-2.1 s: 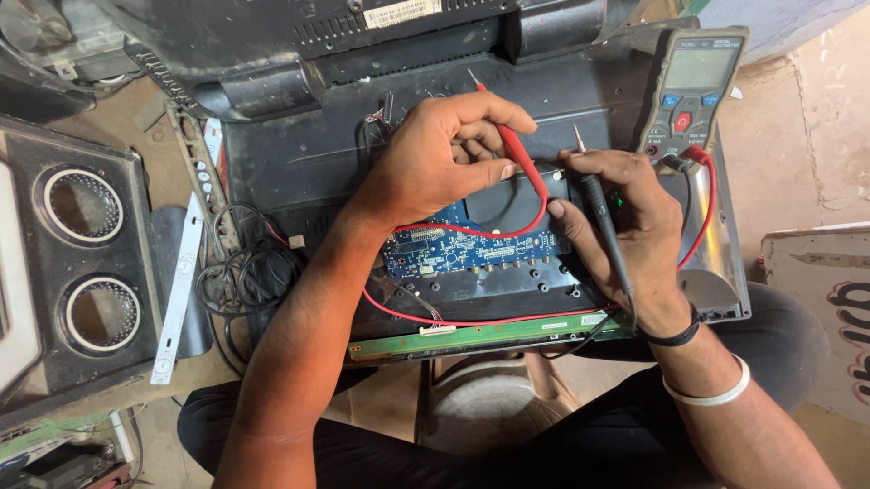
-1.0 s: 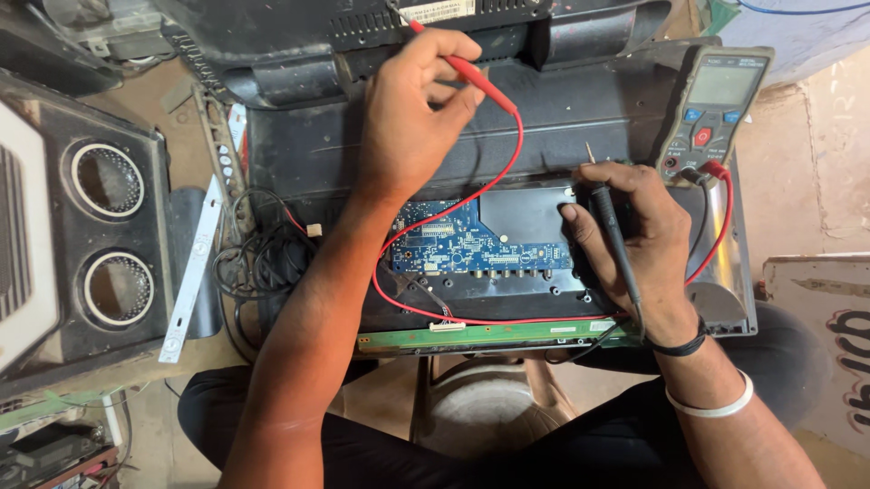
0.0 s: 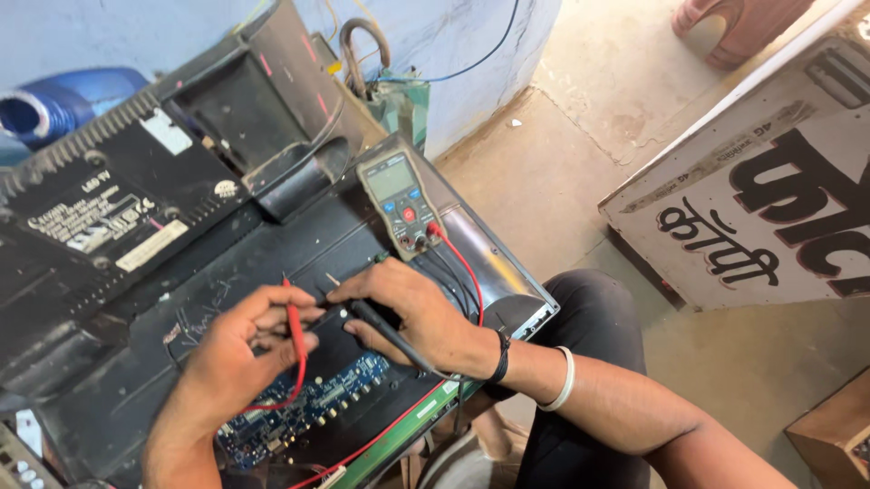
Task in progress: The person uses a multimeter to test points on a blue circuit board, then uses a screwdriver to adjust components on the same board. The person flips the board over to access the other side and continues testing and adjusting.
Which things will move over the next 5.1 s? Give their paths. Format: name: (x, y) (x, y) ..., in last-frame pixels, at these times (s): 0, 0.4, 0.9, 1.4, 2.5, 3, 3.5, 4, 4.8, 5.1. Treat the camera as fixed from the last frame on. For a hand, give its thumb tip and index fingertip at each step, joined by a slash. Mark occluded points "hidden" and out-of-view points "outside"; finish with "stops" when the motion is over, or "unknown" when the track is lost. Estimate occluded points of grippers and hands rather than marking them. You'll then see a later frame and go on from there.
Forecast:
blue circuit board: (310, 387) (307, 387) (281, 379) (291, 374) (303, 373) (299, 383) (318, 431) (331, 412) stops
red multimeter probe: (294, 323) (299, 336) (242, 317) (214, 305) (177, 402) (155, 429) outside (219, 392) (204, 313) (202, 330)
black multimeter probe: (381, 326) (388, 332) (400, 349) (410, 352) (369, 425) (366, 436) outside (369, 453) (325, 412) (325, 412)
left hand: (311, 343)/(310, 307) (306, 352)/(309, 322) (261, 319)/(264, 303) (228, 295)/(246, 288) (294, 350)/(256, 343) (261, 379)/(252, 359) (284, 480)/(266, 439) (290, 352)/(290, 310) (260, 328)/(246, 280) (341, 391)/(327, 354)
right hand: (353, 329)/(338, 298) (353, 341)/(341, 304) (351, 364)/(344, 333) (358, 357)/(356, 330) (376, 341)/(371, 323) (380, 347)/(377, 332) (395, 373)/(383, 378) (408, 365)/(371, 364) (410, 293)/(384, 267) (413, 309)/(405, 279)

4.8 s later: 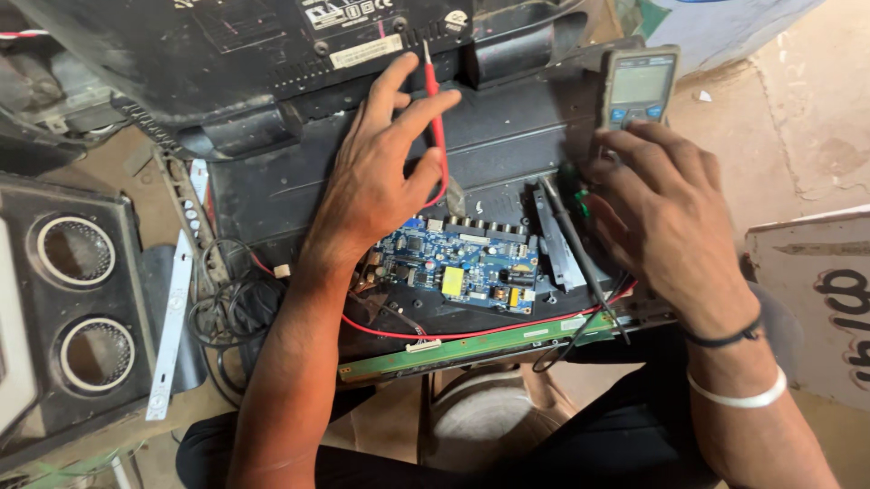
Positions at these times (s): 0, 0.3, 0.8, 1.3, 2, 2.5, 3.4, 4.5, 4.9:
blue circuit board: (459, 265) (459, 268) (456, 267) (454, 266) (455, 268) (454, 264) (468, 216) (490, 190) (506, 235)
green-handled screwdriver: (579, 201) (579, 201) (581, 190) (630, 218) (612, 203) (573, 207) (636, 198) (612, 210) (614, 207)
grey digital multimeter: (636, 106) (636, 106) (631, 113) (628, 137) stops
left hand: (437, 155)/(451, 99) (472, 257)/(475, 217) (464, 245)/(463, 221) (465, 243)/(472, 209) (465, 244)/(462, 224) (461, 239)/(458, 218) (442, 204)/(447, 172) (449, 211)/(463, 168) (461, 260)/(484, 243)
right hand: (592, 202)/(586, 160) (581, 220)/(595, 185) (602, 207)/(624, 196) (622, 217)/(644, 207) (596, 230)/(576, 216) (550, 222)/(560, 202) (630, 205)/(634, 193) (599, 235)/(594, 222) (630, 238)/(589, 203)

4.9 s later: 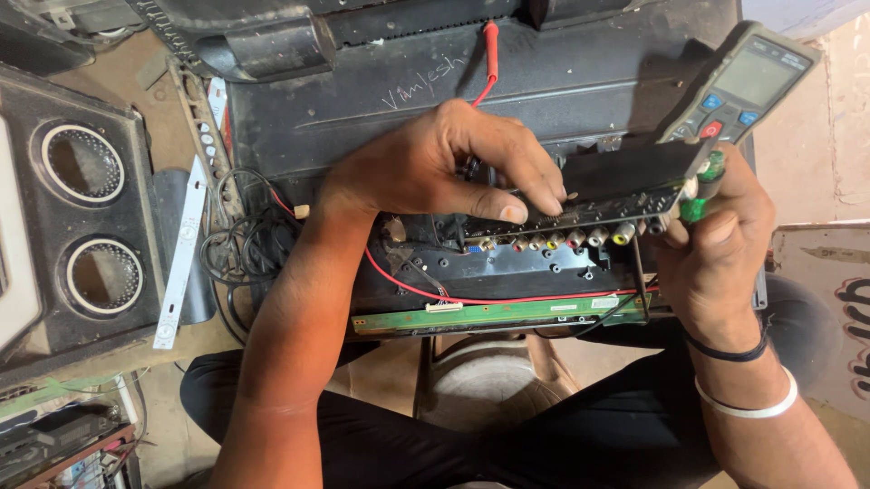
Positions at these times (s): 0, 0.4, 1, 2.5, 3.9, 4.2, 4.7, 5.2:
blue circuit board: (578, 206) (573, 240) (539, 201) (524, 202) stops
green-handled screwdriver: (701, 187) (686, 208) (740, 198) (591, 258) (576, 264) stops
left hand: (522, 229)/(549, 213) (513, 262)/(569, 165) (519, 194)/(520, 167) (518, 204)/(513, 165) (505, 234)/(511, 162) (507, 232)/(517, 156) (504, 237)/(512, 162) (505, 237)/(511, 163)
right hand: (730, 225)/(666, 180) (683, 270)/(643, 182) (731, 201)/(680, 172) (560, 260)/(557, 247) (542, 261)/(540, 250) stops

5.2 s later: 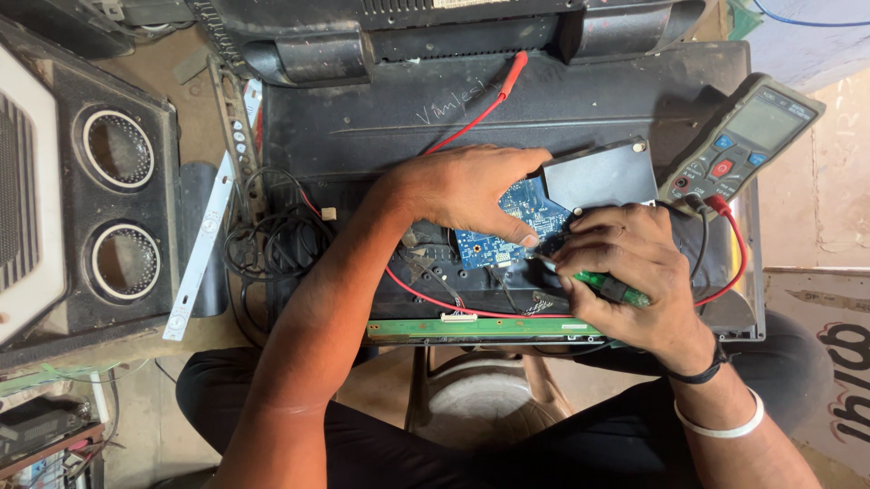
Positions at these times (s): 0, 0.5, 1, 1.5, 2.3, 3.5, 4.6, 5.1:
green-handled screwdriver: (598, 283) (601, 282) (594, 285) (603, 285) (601, 282) (643, 266) (643, 267) (620, 271)
left hand: (529, 249)/(537, 180) (531, 246)/(538, 177) (531, 240)/(530, 183) (531, 239)/(530, 182) (531, 239)/(532, 182) (522, 235)/(549, 172) stops
right hand: (567, 279)/(565, 268) (568, 279)/(567, 268) (559, 280)/(561, 269) (569, 280)/(570, 273) (571, 280)/(568, 270) (602, 257)/(611, 249) (603, 259)/(607, 249) (585, 268)/(584, 259)

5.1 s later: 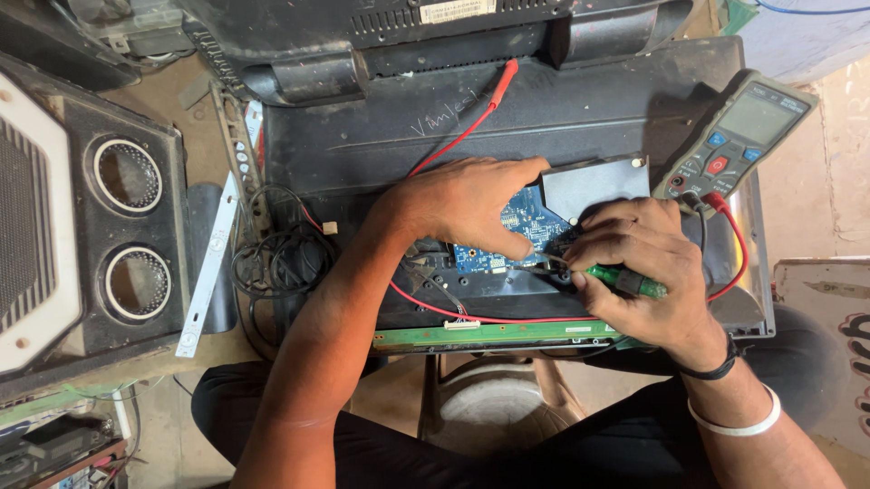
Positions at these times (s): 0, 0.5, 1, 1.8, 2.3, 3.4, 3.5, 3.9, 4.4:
green-handled screwdriver: (614, 276) (616, 277) (628, 271) (609, 280) (627, 278) (682, 274) (698, 268) (739, 239) (745, 247)
left hand: (521, 254)/(542, 176) (520, 255)/(541, 172) (537, 265)/(536, 170) (534, 239)/(517, 198) (543, 256)/(527, 196) (543, 250)/(542, 182) (542, 251)/(540, 181) (546, 237)/(534, 183) (553, 234)/(545, 169)
right hand: (579, 274)/(578, 265) (579, 280)/(581, 271) (592, 270)/(599, 260) (574, 278)/(575, 269) (587, 272)/(592, 265) (644, 256)/(650, 250) (658, 248)/(668, 242) (735, 229)/(709, 212) (706, 239)/(733, 231)

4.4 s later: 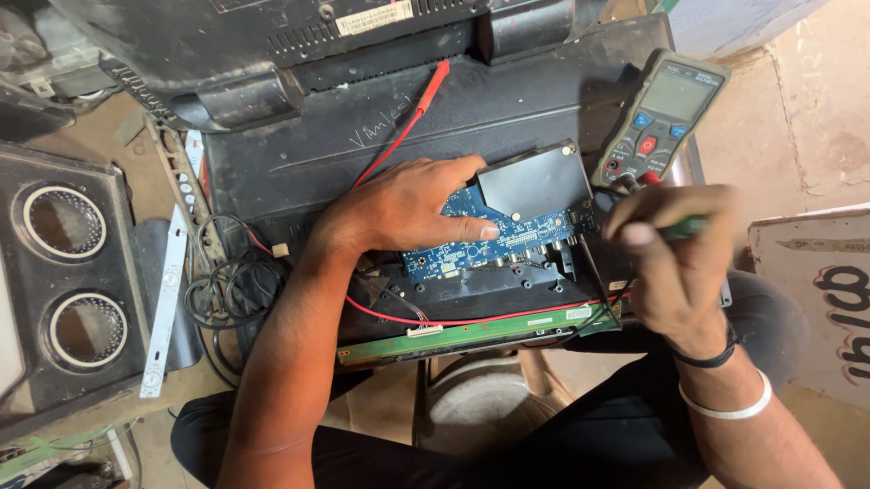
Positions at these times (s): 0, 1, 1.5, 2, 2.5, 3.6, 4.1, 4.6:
green-handled screwdriver: (672, 231) (640, 232) (626, 237) (643, 247) (641, 240) (637, 231) (644, 227) (626, 244)
left hand: (494, 237)/(484, 171) (500, 237)/(479, 183) (496, 237)/(468, 196) (494, 239)/(465, 199) (496, 239)/(464, 200) (495, 238)/(466, 200) (495, 238)/(471, 194) (497, 238)/(473, 195)
right hand: (635, 227)/(659, 217) (594, 234)/(609, 218) (588, 232)/(605, 224) (608, 233)/(626, 225) (603, 228)/(621, 222) (612, 217)/(623, 218) (615, 219)/(628, 217) (596, 237)/(624, 226)

